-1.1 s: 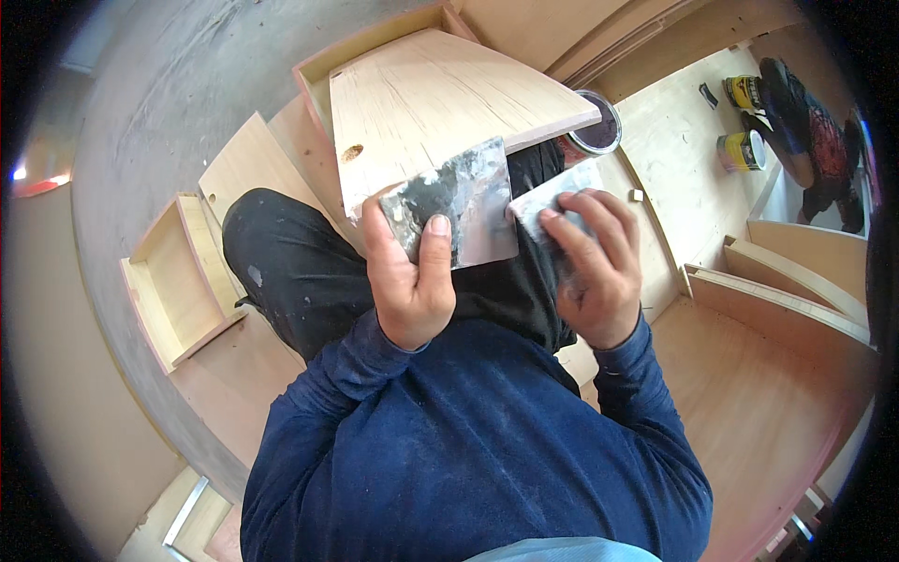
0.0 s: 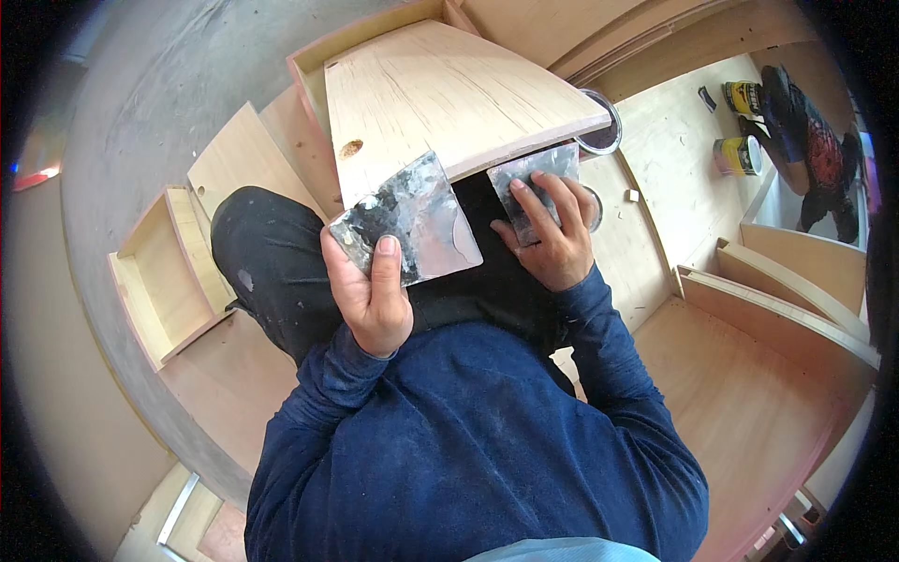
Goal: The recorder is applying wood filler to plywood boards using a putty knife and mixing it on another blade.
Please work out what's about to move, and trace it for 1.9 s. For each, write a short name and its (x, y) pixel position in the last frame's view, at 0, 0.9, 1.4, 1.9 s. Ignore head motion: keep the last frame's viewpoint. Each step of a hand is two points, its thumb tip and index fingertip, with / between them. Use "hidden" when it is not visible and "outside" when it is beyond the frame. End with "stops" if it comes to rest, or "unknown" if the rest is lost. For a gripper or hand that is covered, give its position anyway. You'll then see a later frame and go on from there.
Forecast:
large metal scraper blade smeared with filler: (406, 225) (398, 225) (386, 226) (374, 236)
gray metal putty blade: (537, 191) (525, 184) (521, 190) (514, 195)
left hand: (381, 236)/(368, 211) (372, 235)/(360, 213) (361, 241)/(348, 217) (348, 251)/(335, 229)
right hand: (499, 230)/(508, 186) (503, 220)/(503, 181) (494, 227)/(495, 186) (490, 231)/(485, 193)

